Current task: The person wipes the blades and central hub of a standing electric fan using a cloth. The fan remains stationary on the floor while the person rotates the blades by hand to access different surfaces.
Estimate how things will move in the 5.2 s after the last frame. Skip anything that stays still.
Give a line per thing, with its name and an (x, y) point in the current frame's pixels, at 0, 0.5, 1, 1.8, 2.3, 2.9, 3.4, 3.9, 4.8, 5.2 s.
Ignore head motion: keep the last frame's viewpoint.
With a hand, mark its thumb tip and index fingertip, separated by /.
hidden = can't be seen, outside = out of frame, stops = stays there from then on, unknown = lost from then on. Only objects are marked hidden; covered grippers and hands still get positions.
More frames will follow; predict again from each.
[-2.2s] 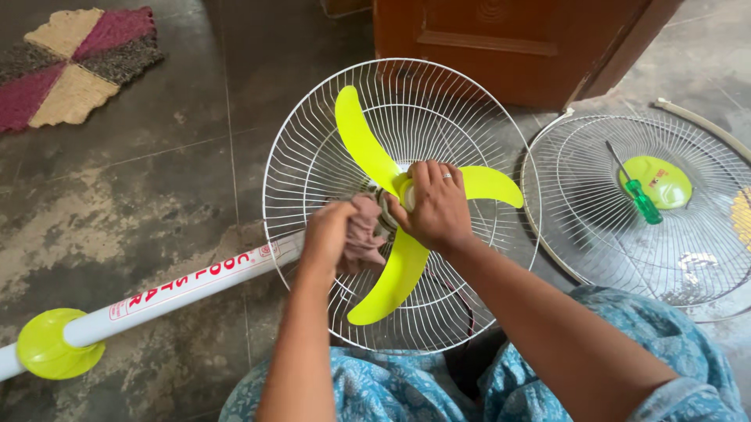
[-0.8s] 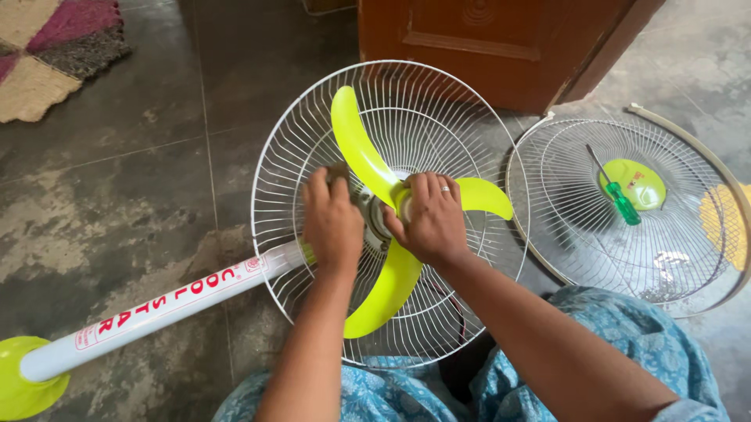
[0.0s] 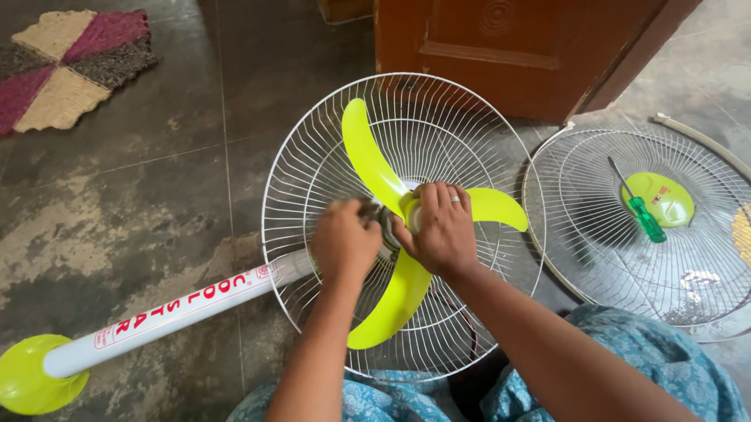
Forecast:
pinkish-brown cloth: (364, 211) (378, 245) (357, 252) hidden hidden (428, 230) (448, 213) (404, 223) (381, 261) (368, 318)
standing fan with lime-green blades: (417, 215) (417, 214) (415, 214) (414, 210) (410, 199) (402, 180) (396, 178) (391, 177) (392, 179) (393, 184)
left hand: (369, 223)/(359, 207) (375, 199)/(346, 177) (352, 215)/(359, 205) (363, 224)/(363, 210) (373, 225)/(368, 214) (406, 193)/(390, 188) (389, 233)/(376, 193) (384, 232)/(374, 193) (390, 229)/(375, 194) (396, 230)/(374, 196)
right hand: (393, 218)/(420, 194) (395, 222)/(419, 193) (393, 218)/(419, 195) (390, 215)/(417, 191) (382, 201)/(410, 182) (448, 209)/(436, 182) (445, 239)/(431, 223) (404, 235)/(392, 227) (376, 266)/(374, 261) (361, 329)/(354, 325)

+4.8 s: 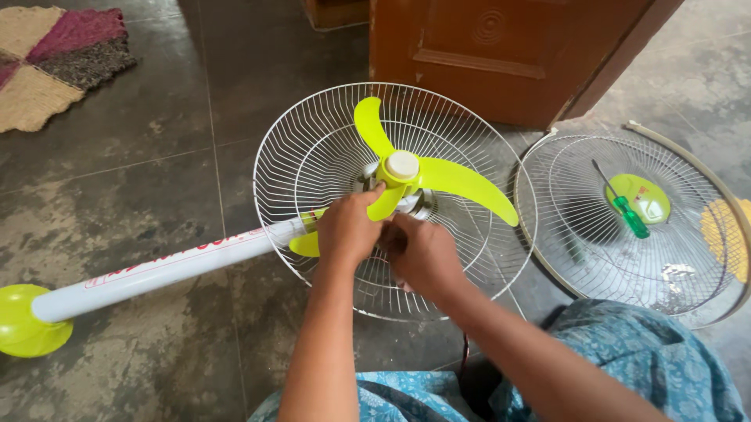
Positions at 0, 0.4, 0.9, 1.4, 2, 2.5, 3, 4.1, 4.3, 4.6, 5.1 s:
pinkish-brown cloth: (394, 246) (384, 300) (485, 277) (445, 229) (423, 229) (458, 240) (472, 223) (483, 177) (485, 179) (493, 176) (466, 187)
standing fan with lime-green blades: (401, 170) (403, 174) (404, 172) (405, 167) (401, 169) (402, 173) (421, 161) (398, 172) stops
left hand: (400, 217)/(384, 185) (407, 217)/(383, 186) (407, 219)/(384, 188) (405, 218)/(382, 185) (403, 217)/(380, 186) (404, 219)/(379, 190) (451, 212)/(435, 193) (487, 192)/(489, 176) (489, 187)/(487, 178) (491, 180)/(494, 171) (466, 177)/(468, 161)
right hand: (390, 250)/(387, 246) (378, 310)/(370, 307) (496, 271)/(509, 274) (434, 248)/(421, 233) (413, 240)/(391, 226) (469, 242)/(466, 240) (490, 220)/(483, 200) (484, 226)/(495, 203) (487, 224)/(496, 202) stops

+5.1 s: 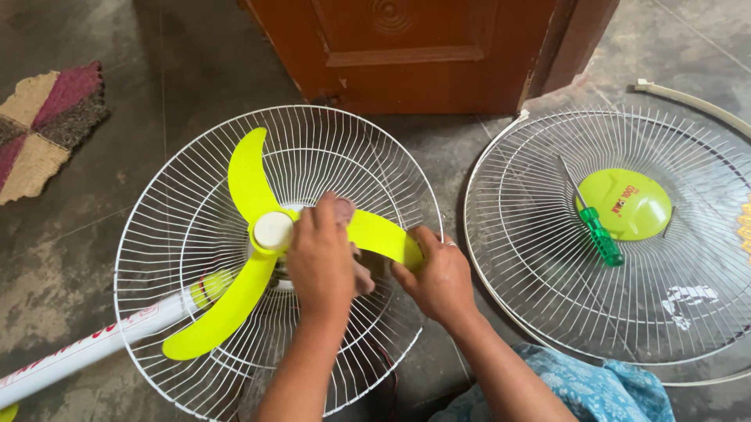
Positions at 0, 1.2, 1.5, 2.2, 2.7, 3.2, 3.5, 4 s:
pinkish-brown cloth: (349, 240) (395, 229) (371, 238) (396, 223) (411, 244) (240, 270) (238, 311) (329, 300)
standing fan with lime-green blades: (275, 231) (280, 228) (276, 228) (272, 228) (272, 234) (264, 229) (254, 230) (279, 230)
left hand: (348, 227)/(347, 208) (395, 229)/(391, 224) (378, 222)/(366, 216) (399, 234)/(393, 228) (408, 248)/(403, 238) (220, 262)/(197, 251) (228, 276)/(213, 270) (299, 289)/(309, 272)
right hand: (394, 267)/(411, 238) (396, 271)/(419, 235) (402, 271)/(414, 230) (405, 273)/(415, 213) (406, 270)/(412, 205) (390, 287)/(395, 231) (333, 280)/(328, 227) (338, 283)/(330, 245)

